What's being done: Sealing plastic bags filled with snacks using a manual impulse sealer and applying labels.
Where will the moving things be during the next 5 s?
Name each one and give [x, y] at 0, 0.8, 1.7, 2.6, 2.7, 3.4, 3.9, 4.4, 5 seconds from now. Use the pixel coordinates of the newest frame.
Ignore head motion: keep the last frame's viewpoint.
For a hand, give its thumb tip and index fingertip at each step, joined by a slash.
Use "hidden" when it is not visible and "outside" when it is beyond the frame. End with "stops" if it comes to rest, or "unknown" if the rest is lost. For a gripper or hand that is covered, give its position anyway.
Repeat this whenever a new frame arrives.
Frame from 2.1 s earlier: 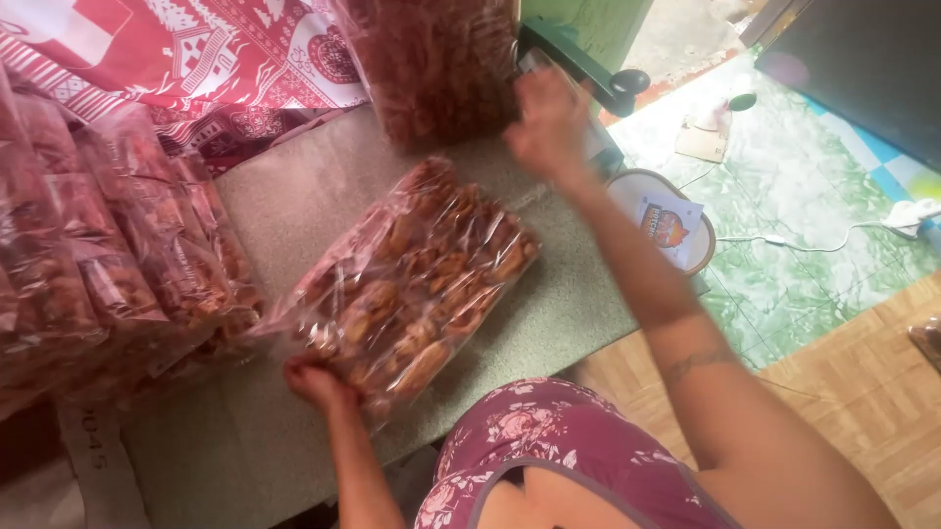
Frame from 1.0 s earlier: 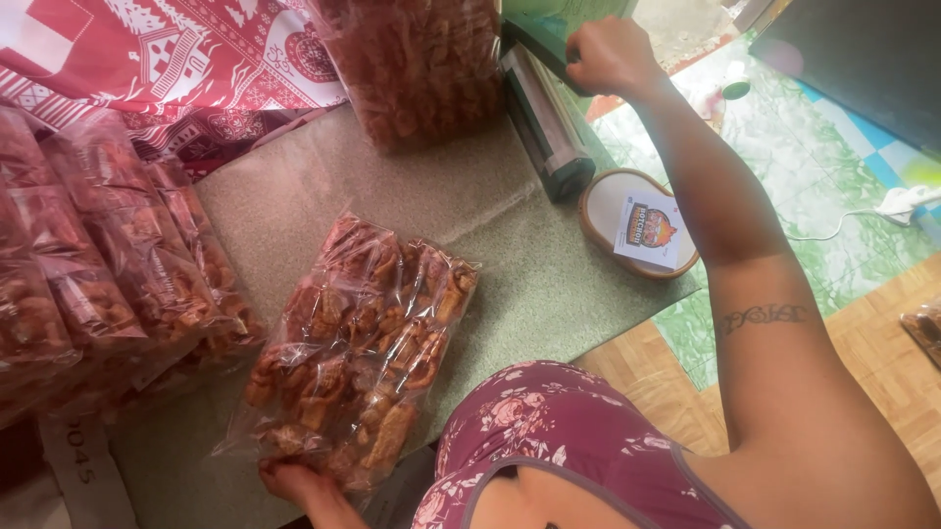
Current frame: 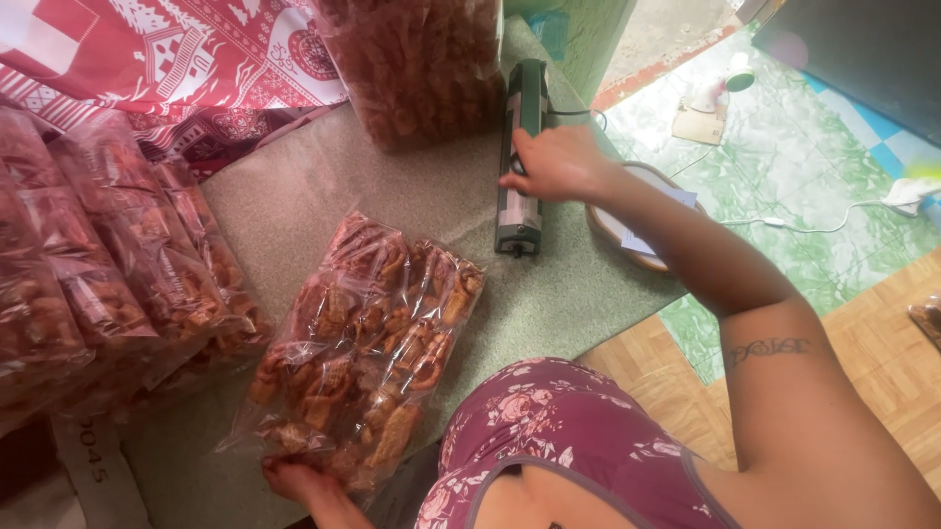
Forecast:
clear plastic bag of snack packets: [363, 354] [353, 375] [341, 415] [354, 460] [351, 459] [346, 455] [342, 451] [296, 461] [230, 502]
green impulse sealer: [522, 159] [518, 208] [487, 229] [439, 249] [442, 265] [434, 255] [430, 246] [437, 226] [420, 256]
left hand: [267, 462]/[275, 445] [256, 485]/[262, 467] outside/[257, 527] outside outside outside outside outside outside
right hand: [496, 189]/[529, 157] [509, 244]/[537, 249] [462, 197]/[483, 180] [419, 245]/[405, 243] [415, 256]/[411, 261] [404, 255]/[415, 219] [447, 294]/[451, 285] [453, 281]/[439, 262] [390, 306]/[375, 293]

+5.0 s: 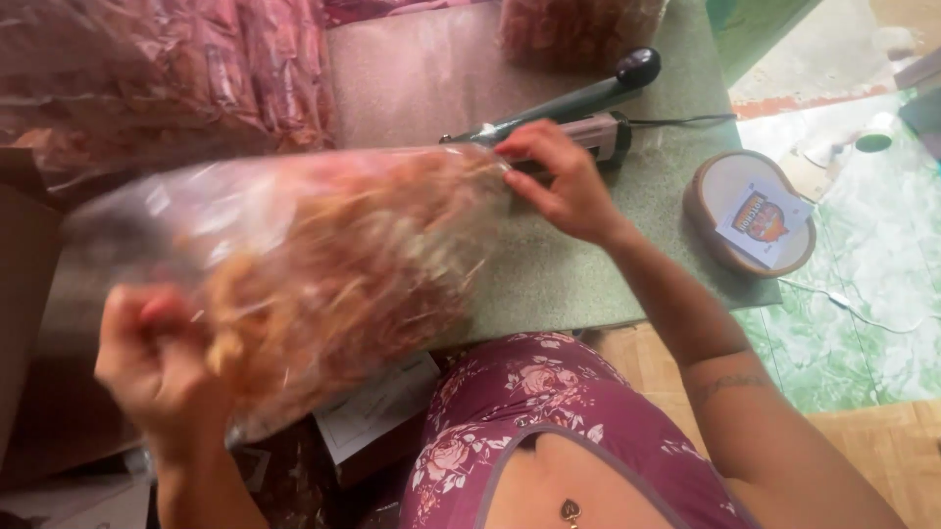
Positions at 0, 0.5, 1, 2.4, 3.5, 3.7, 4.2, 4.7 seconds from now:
clear plastic bag of snack packets: [316, 276] [483, 200] [506, 191] [518, 186] stops
left hand: [174, 298]/[183, 330] [520, 98]/[507, 107] [554, 89]/[546, 109] [456, 175]/[438, 166] [465, 141]/[447, 121] [474, 138]/[442, 127] [489, 168]/[485, 122] [474, 148]/[450, 150]
right hand: [504, 173]/[497, 153] [600, 193]/[587, 130] [646, 182]/[624, 150] [599, 108]/[616, 116] [624, 72]/[604, 40] [624, 64]/[600, 33] [620, 62]/[597, 27] [614, 76]/[585, 42]

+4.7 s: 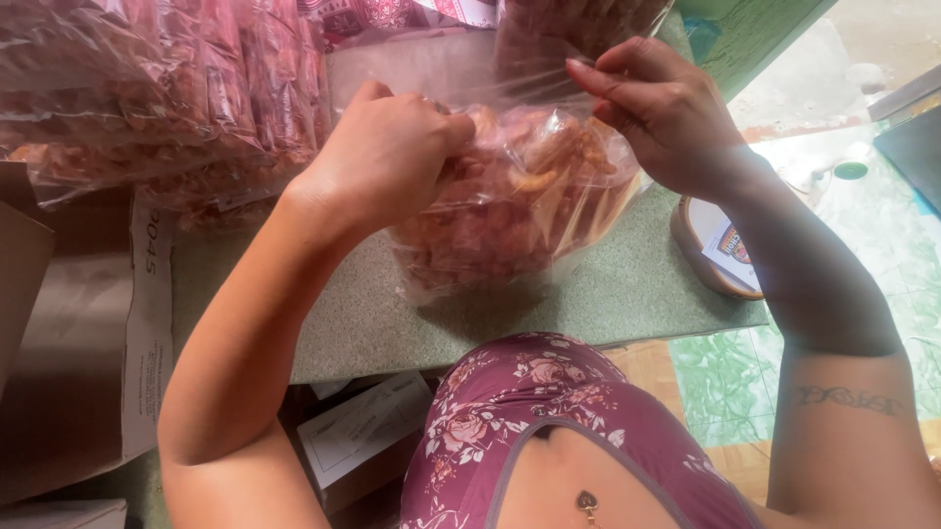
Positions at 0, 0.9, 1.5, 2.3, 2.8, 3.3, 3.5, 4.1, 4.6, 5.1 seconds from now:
clear plastic bag of snack packets: [503, 198] [519, 207] [519, 206] [458, 205] [428, 278] [471, 303] [477, 295] stops
left hand: [465, 165]/[441, 167] [523, 131]/[522, 166] [551, 143]/[546, 112] [423, 118]/[430, 141] [310, 286]/[314, 283] [355, 308]/[371, 306] [356, 304]/[374, 299] [357, 307]/[372, 304] [357, 313]/[372, 314] [355, 313]/[369, 314]
right hand: [598, 100]/[570, 69] [591, 149]/[555, 131] [708, 169]/[708, 173] unknown

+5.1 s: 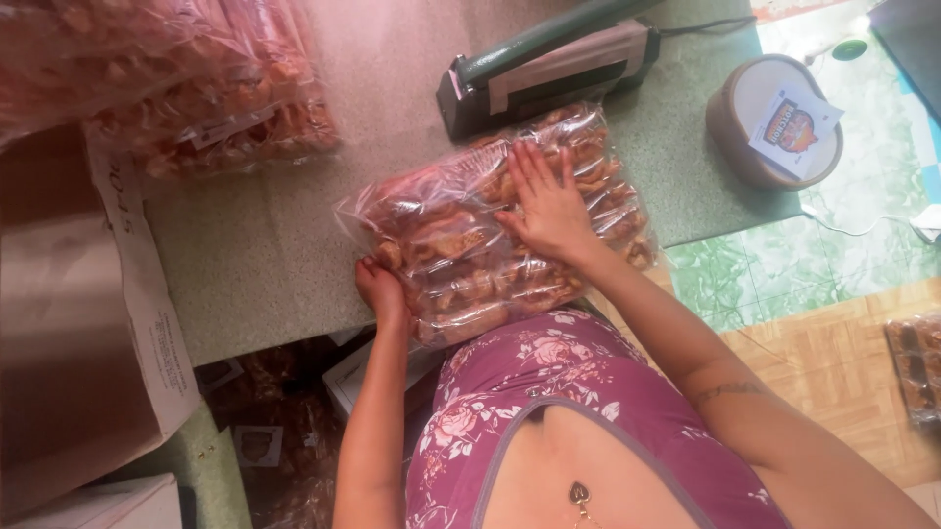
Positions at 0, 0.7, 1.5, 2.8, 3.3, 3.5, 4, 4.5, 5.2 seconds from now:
clear plastic bag of snack packets: [503, 223] [534, 184] [755, 277] [758, 122] [717, 131] [757, 128] outside [866, 133] [763, 117]
left hand: [367, 260]/[382, 260] [395, 168]/[417, 191] [774, 278]/[730, 302] [854, 43]/[806, 42] outside/[838, 33] [860, 4]/[841, 40] outside [924, 56]/[900, 55] [745, 35]/outside
right hand: [492, 218]/[506, 155] [611, 214]/[653, 152] [844, 103]/[692, 108] outside [854, 158]/[854, 128] outside/[914, 125] outside outside [867, 64]/outside

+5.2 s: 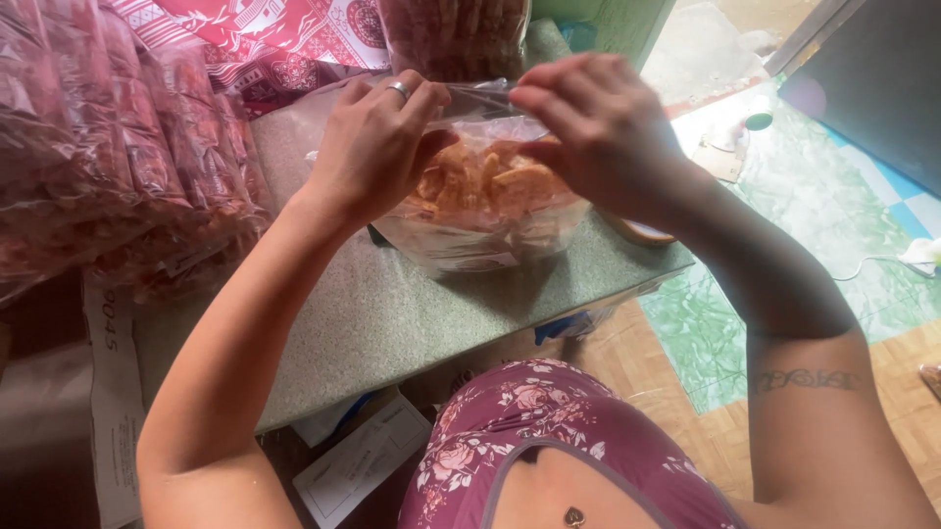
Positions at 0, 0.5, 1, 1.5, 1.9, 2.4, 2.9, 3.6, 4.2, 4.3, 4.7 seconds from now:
clear plastic bag of snack packets: [478, 184] [473, 185] [477, 179] [454, 180] [454, 180] [469, 172] [461, 178] [450, 179] [452, 174] stops
left hand: [453, 136]/[440, 104] [420, 122]/[425, 131] [429, 98]/[435, 109] [394, 110]/[416, 124] [419, 106]/[416, 112] [429, 144]/[406, 114] [398, 185]/[355, 172] [367, 160]/[346, 154] [352, 145]/[338, 149] [340, 127]/[333, 137] [358, 120]/[351, 111]
right hand: [514, 141]/[520, 92] [482, 153]/[491, 141] [501, 162]/[487, 115] [465, 203]/[398, 156] [465, 180]/[405, 145] [555, 99]/[571, 118] [541, 129]/[539, 142] [482, 95]/[513, 97] [539, 65]/[538, 89] [538, 63]/[542, 88] [526, 66]/[538, 88]

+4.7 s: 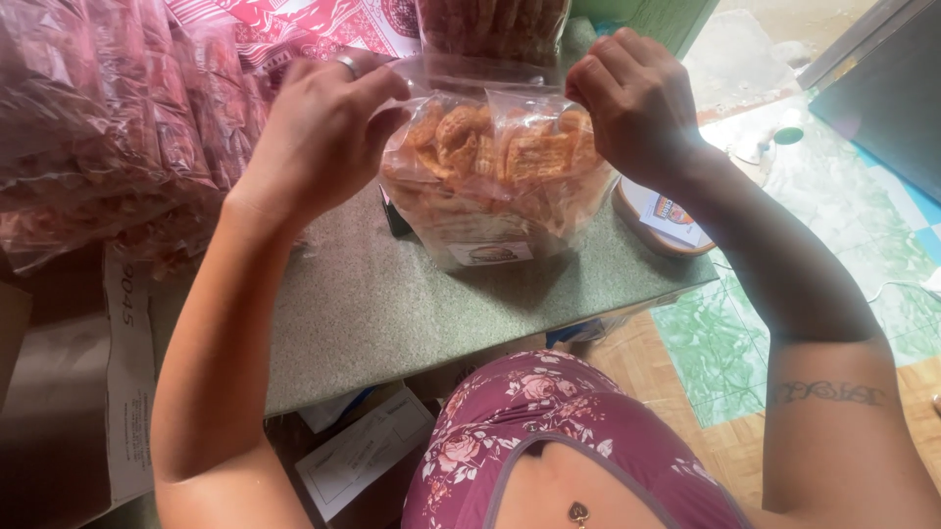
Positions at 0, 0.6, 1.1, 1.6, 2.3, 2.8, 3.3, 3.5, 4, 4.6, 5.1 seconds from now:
clear plastic bag of snack packets: [493, 169] [496, 171] [492, 165] [492, 170] [486, 174] [502, 174] [502, 179] [507, 178] [521, 182] [555, 204] [588, 279]
left hand: [397, 110]/[390, 100] [438, 109]/[405, 19] [387, 100]/[388, 40] [358, 104]/[378, 93] [397, 112]/[353, 66] [405, 104]/[399, 73] [469, 138]/[407, 133] [445, 140]/[400, 142] [441, 115]/[449, 150] [502, 162]/[501, 157] [550, 289]/[503, 297]
right hand: [574, 65]/[585, 89] [572, 62]/[578, 90] [573, 57]/[581, 83] [575, 63]/[573, 92] [573, 78]/[569, 108] [608, 64]/[590, 86] [601, 67]/[586, 93] [605, 66]/[590, 91] [590, 70]/[609, 96] [602, 157]/[605, 163] [671, 291]/[688, 280]

